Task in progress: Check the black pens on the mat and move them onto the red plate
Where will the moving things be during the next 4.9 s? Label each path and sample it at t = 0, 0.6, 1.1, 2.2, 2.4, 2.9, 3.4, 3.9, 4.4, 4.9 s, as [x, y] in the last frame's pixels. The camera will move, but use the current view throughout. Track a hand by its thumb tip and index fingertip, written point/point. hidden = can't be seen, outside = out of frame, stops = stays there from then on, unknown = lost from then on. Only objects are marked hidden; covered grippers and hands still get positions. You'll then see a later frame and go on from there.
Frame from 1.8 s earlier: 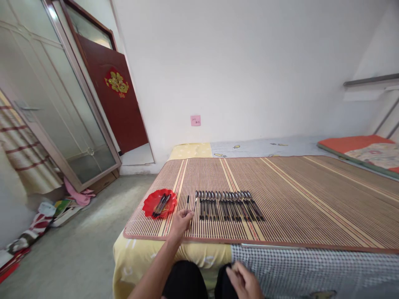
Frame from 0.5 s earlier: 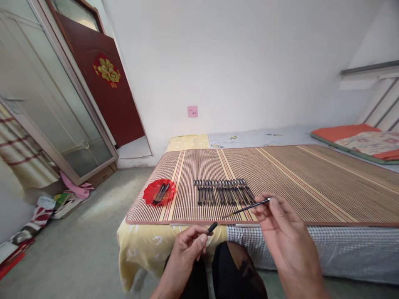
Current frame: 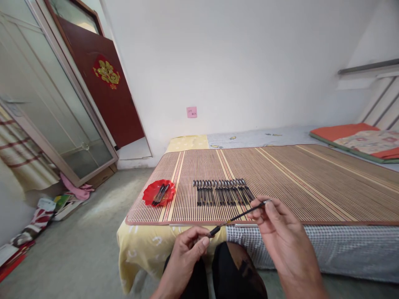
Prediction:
right hand: [265, 201]/[260, 200] [264, 202]/[257, 200] [263, 202]/[257, 199] [222, 217]/[218, 218] [227, 211]/[216, 209] [223, 215]/[217, 213] [222, 216]/[216, 216] [219, 215]/[216, 218] [218, 216]/[216, 221] [217, 219]/[214, 223]

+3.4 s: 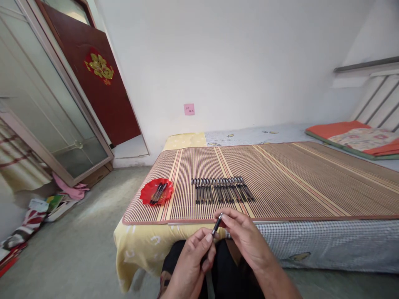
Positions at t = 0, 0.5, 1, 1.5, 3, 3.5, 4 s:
black pen: [214, 231] [214, 232] [213, 233] [215, 234] [193, 213] [198, 244] [206, 245]
black pen cap: hidden hidden hidden hidden [202, 216] [211, 248] [214, 225]
left hand: [214, 232]/[215, 242] [214, 232]/[214, 243] [211, 233]/[212, 242] [214, 239]/[214, 246] [201, 215]/[197, 223] [209, 249]/[211, 261] [204, 249]/[216, 262]

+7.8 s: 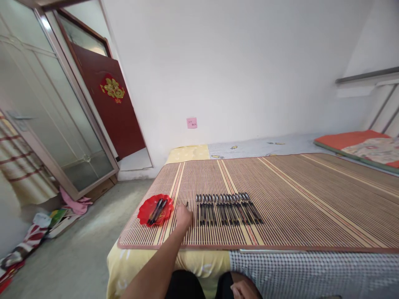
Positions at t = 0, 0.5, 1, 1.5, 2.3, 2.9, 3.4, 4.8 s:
black pen: [187, 208] [192, 208] [187, 223] [194, 273] [199, 287] [202, 287] [206, 285] [209, 284]
pen refill with silver tip: hidden hidden [197, 225] [208, 271] [231, 255] [219, 264] hidden hidden
left hand: [192, 207]/[187, 207] [199, 209]/[195, 208] [197, 226]/[195, 231] [216, 276]/[207, 284] [204, 280]/[219, 291] [207, 284]/[215, 292] [208, 276]/[217, 289] [209, 278]/[217, 291]

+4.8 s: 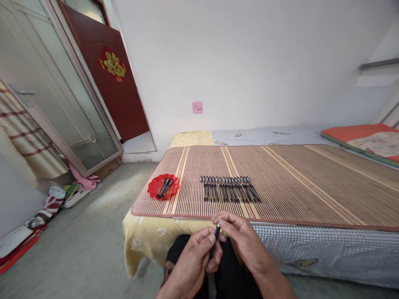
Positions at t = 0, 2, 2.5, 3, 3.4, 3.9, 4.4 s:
black pen: [216, 237] [179, 185] [194, 177] [188, 181] [195, 240] [209, 248] [215, 252]
black pen cap: hidden hidden hidden [194, 180] [206, 241] [227, 240] [219, 238]
left hand: [217, 232]/[222, 242] [187, 180]/[188, 184] [201, 177]/[197, 177] [196, 181]/[194, 184] [207, 243]/[202, 252] [217, 248]/[221, 262] [224, 259]/[226, 269]
right hand: [219, 220]/[216, 226] [222, 245]/[223, 255] unknown

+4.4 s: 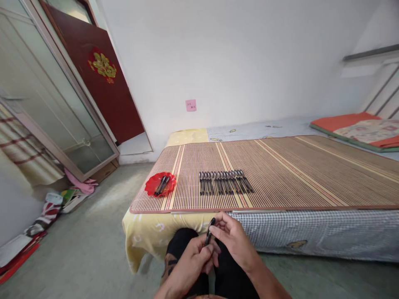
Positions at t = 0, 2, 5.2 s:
black pen: [208, 238] [162, 184] hidden
left hand: [217, 244]/[219, 253] [159, 169]/[163, 176] unknown
right hand: [209, 226]/[212, 227] [229, 240]/[227, 244] [231, 239]/[229, 243]

